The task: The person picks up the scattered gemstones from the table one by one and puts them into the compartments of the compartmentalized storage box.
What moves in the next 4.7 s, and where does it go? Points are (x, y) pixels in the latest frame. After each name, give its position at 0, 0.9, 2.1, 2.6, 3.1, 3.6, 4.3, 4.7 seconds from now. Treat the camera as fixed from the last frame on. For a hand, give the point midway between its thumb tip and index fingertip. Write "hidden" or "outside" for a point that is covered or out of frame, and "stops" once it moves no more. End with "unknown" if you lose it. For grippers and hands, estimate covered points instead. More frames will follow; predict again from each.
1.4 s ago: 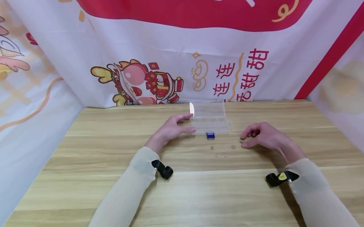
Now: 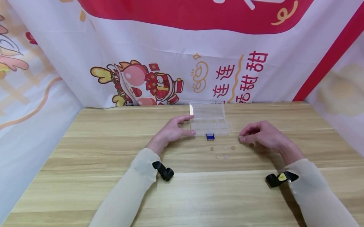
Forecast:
small amber gemstone: (239, 137) (232, 127) (222, 120) stops
right hand: (236, 137) (229, 128) (219, 121) stops

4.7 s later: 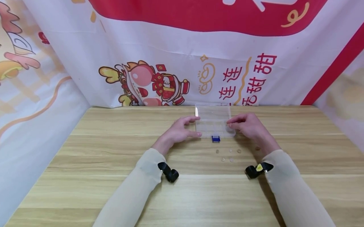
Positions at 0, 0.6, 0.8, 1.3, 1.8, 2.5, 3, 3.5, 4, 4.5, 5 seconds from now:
small amber gemstone: (239, 151) (239, 151) (239, 151) (239, 151) (239, 151) (239, 151) (239, 151) (239, 151) (239, 149) (239, 138) (230, 128)
right hand: (226, 124) (225, 124) (225, 124) (225, 124) (222, 128) (232, 142) (235, 150) (235, 150) (235, 148) (234, 137) (226, 129)

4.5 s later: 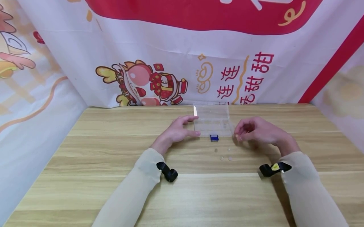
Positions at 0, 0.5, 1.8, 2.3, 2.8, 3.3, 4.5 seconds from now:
small amber gemstone: (237, 137) (228, 127) (221, 121) (220, 121) stops
right hand: (233, 136) (224, 128) (217, 122) stops

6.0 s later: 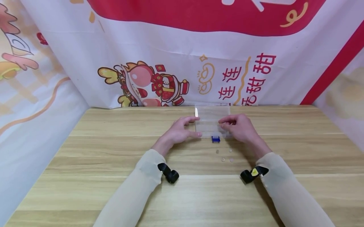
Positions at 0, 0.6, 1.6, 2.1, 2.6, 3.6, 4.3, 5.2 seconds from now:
small amber gemstone: (217, 151) (217, 151) (217, 151) (217, 151) (217, 151) (217, 151) (217, 149) (220, 124)
right hand: (217, 124) (218, 124) (217, 126) (219, 129) (216, 140) (215, 152) (215, 148) (218, 124)

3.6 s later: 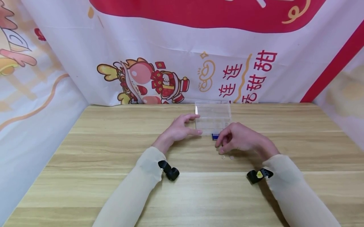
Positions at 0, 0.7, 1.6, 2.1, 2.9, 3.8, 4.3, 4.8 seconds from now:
small amber gemstone: (217, 149) (217, 147) (221, 122) (220, 117) (216, 120) (212, 120) stops
right hand: (215, 150) (216, 146) (218, 122) (217, 118) (214, 120) (210, 120) stops

